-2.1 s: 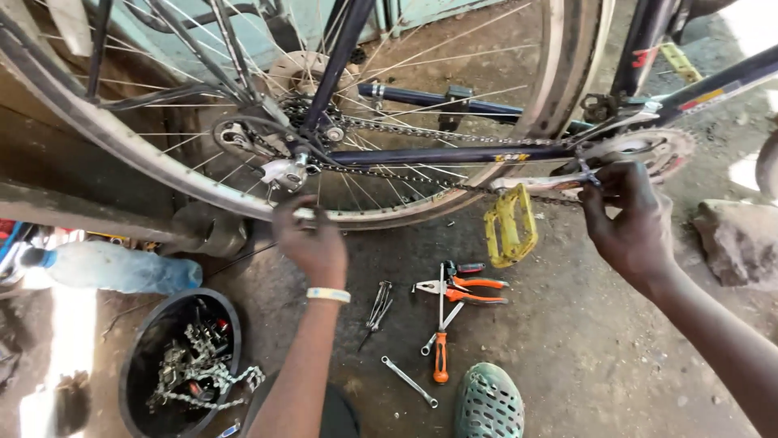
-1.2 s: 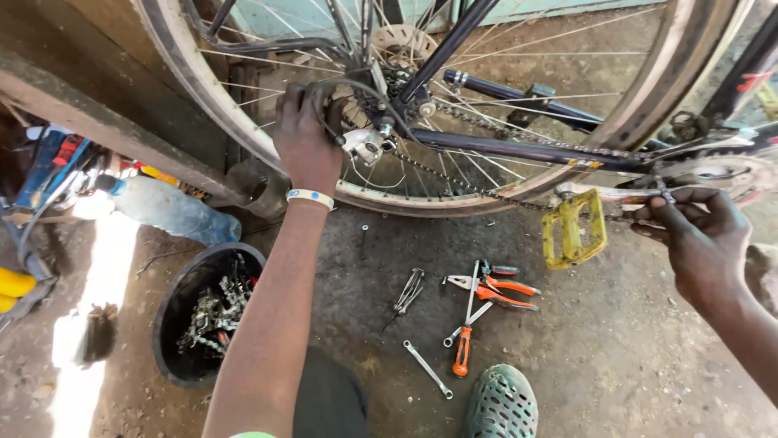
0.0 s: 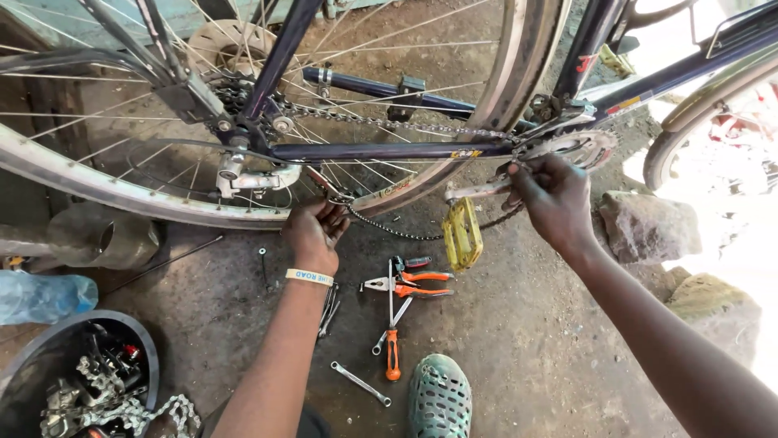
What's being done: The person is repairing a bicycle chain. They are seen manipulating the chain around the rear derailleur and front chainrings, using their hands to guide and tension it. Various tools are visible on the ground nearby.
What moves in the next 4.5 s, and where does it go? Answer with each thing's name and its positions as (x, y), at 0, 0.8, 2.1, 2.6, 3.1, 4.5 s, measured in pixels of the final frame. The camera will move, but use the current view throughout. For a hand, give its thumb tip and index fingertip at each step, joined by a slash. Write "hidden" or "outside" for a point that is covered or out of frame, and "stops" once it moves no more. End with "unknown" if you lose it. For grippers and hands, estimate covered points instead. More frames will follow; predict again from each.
bicycle chain: (419, 237) (418, 241) (403, 237) (418, 248) (419, 248) (416, 226)
left hand: (322, 202)/(324, 202) (329, 201)/(329, 198) (284, 205)/(278, 197) (310, 207)/(303, 203) (314, 203)/(311, 200) (291, 200)/(282, 198)
right hand: (510, 166)/(516, 175) (548, 140)/(536, 158) (552, 146)/(546, 171) (542, 150)/(546, 162) (549, 147)/(547, 161) (547, 136)/(566, 155)

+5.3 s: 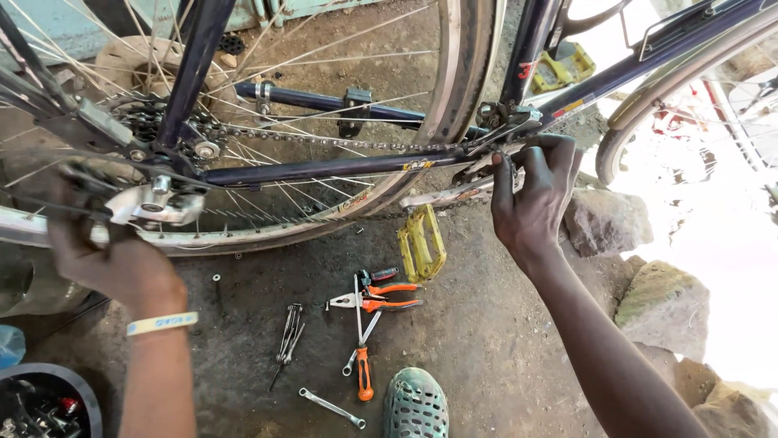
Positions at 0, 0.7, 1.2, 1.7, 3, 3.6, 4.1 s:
bicycle chain: (365, 218) (351, 216) (364, 212) (364, 208) (448, 194) (443, 209) (442, 199)
silver rear derailleur: (156, 203) (127, 202) stops
left hand: (112, 212)/(71, 172) (463, 184)/(481, 158) (496, 147)/(525, 130) (497, 146)/(523, 132) (548, 97)/(535, 135) (536, 99)/(525, 132) (531, 116)/(524, 137)
right hand: (498, 151)/(515, 173) (505, 150)/(521, 170) (512, 149)/(526, 163) (509, 144)/(522, 163) (531, 145)/(527, 158) (505, 152)/(501, 162) (526, 142)/(517, 161)

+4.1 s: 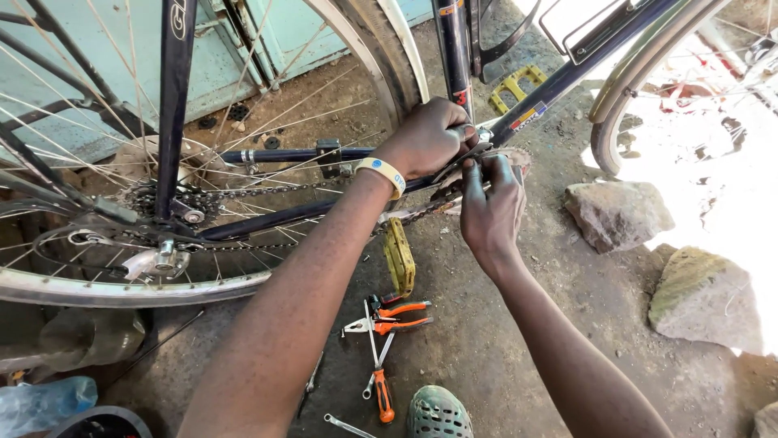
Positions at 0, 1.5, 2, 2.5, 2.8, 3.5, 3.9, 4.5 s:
bicycle chain: (407, 219) (319, 253) (333, 253) (331, 251) (339, 257) (341, 263) (339, 254) (316, 256)
left hand: (471, 132)/(470, 152) (415, 213)/(415, 184) (340, 277)/(333, 257) (333, 265)/(322, 248) (335, 270)/(329, 259) (334, 271)/(329, 270) (342, 268)/(334, 256) (120, 325)/(97, 315)
right hand: (469, 157)/(469, 174) (452, 172)/(461, 184) (443, 181)/(447, 190) (438, 207)/(448, 211) (436, 205)/(436, 217) (428, 211)/(431, 222) (429, 211)/(432, 223) (421, 218)/(422, 222)

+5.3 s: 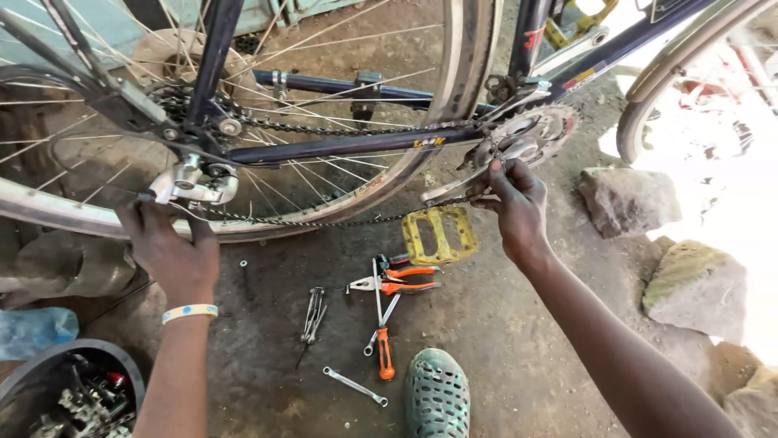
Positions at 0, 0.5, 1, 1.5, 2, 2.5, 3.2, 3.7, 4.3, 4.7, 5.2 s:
bicycle chain: (359, 220) (375, 234) (373, 239) (376, 242) (377, 233) (387, 225) (383, 234) (386, 221) (378, 212) (375, 214) (385, 237)
silver rear derailleur: (194, 185) (207, 193) (211, 187) (215, 188) (215, 189) (226, 189) (210, 196) (219, 191) (214, 197) (214, 198) (206, 200)
left hand: (194, 213)/(172, 205) (287, 225)/(257, 214) (300, 220)/(270, 209) (307, 216)/(283, 208) (302, 217)/(275, 206) (301, 218)/(273, 206) (309, 212)/(283, 206) (308, 212)/(282, 204) (317, 210)/(288, 201) (317, 212)/(288, 202) (317, 212)/(283, 205)
right hand: (496, 164)/(488, 172) (496, 148)/(492, 163) (474, 149)/(462, 174) (530, 117)/(507, 123) (536, 107)/(516, 112) (544, 131)/(551, 123) (531, 112)/(553, 126) (549, 121)/(559, 126) (521, 121)/(531, 95) (512, 130)/(515, 121) (524, 116)/(539, 114)

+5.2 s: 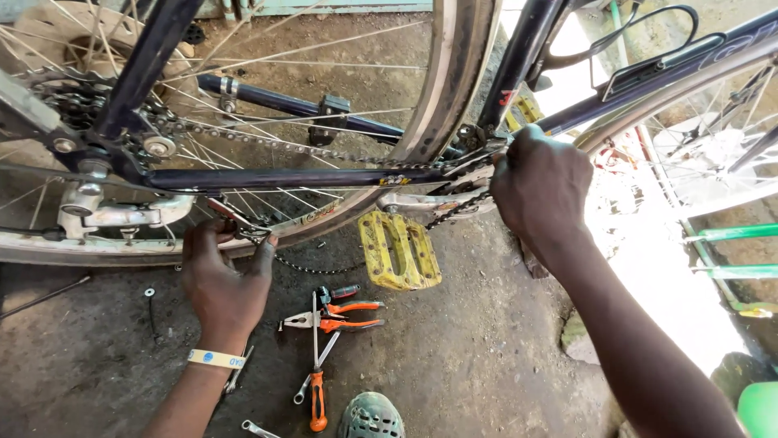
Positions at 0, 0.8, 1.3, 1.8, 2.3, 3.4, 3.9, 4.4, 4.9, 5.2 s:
bicycle chain: (346, 269) (365, 251) (363, 257) (362, 235) (359, 239) (363, 230) (364, 245) stops
silver rear derailleur: (126, 214) (155, 202) (143, 203) (150, 200) (139, 201) (145, 204) (152, 206) (154, 213) (147, 211) (146, 210)
left hand: (271, 237)/(230, 227) (263, 236)/(229, 222) (267, 230)/(237, 227) (256, 230)/(228, 222) (257, 228)/(229, 222) (268, 223)/(240, 218) (287, 209)/(272, 217) (282, 221)/(262, 225) stops
right hand: (499, 160)/(512, 161) (518, 159)/(535, 160) (517, 150)/(518, 148) (527, 151)/(530, 142) (529, 144)/(531, 137) (523, 147)/(522, 137) (522, 153)/(524, 129) (519, 157)/(521, 147) (529, 156)/(520, 148) (523, 153)/(530, 148)

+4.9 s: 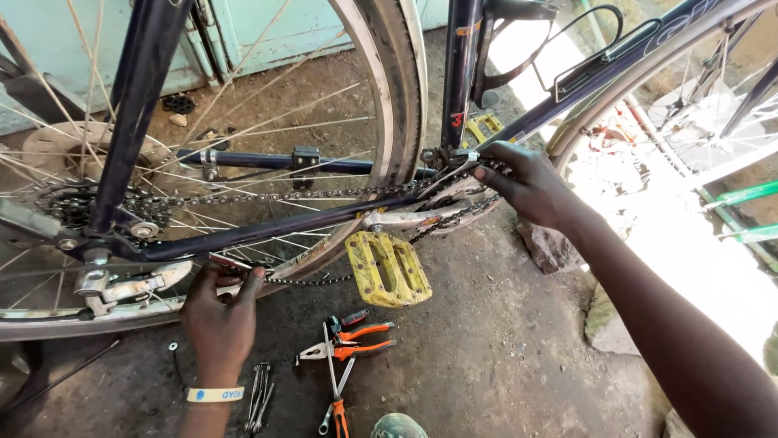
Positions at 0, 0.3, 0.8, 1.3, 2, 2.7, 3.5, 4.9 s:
silver rear derailleur: (134, 285) (132, 283) (130, 282) (142, 280) (150, 279) (144, 278) (137, 280) (130, 279)
yellow pedal: (388, 269) (388, 269) (388, 269) (388, 269) (388, 269) (388, 269) (391, 263) (544, 168)
left hand: (258, 274)/(243, 276) (258, 272)/(243, 280) (253, 273)/(238, 279) (257, 272)/(243, 279) (241, 279)/(214, 273) (235, 277)/(200, 270) (235, 280)/(200, 270) (207, 288)/(178, 282)
right hand: (480, 170)/(476, 161) (473, 168)/(482, 161) (468, 171)/(483, 161) (479, 174)/(478, 163) (505, 153)/(494, 147) (499, 151)/(487, 147) (401, 255)/(382, 263) (571, 167)/(550, 156)

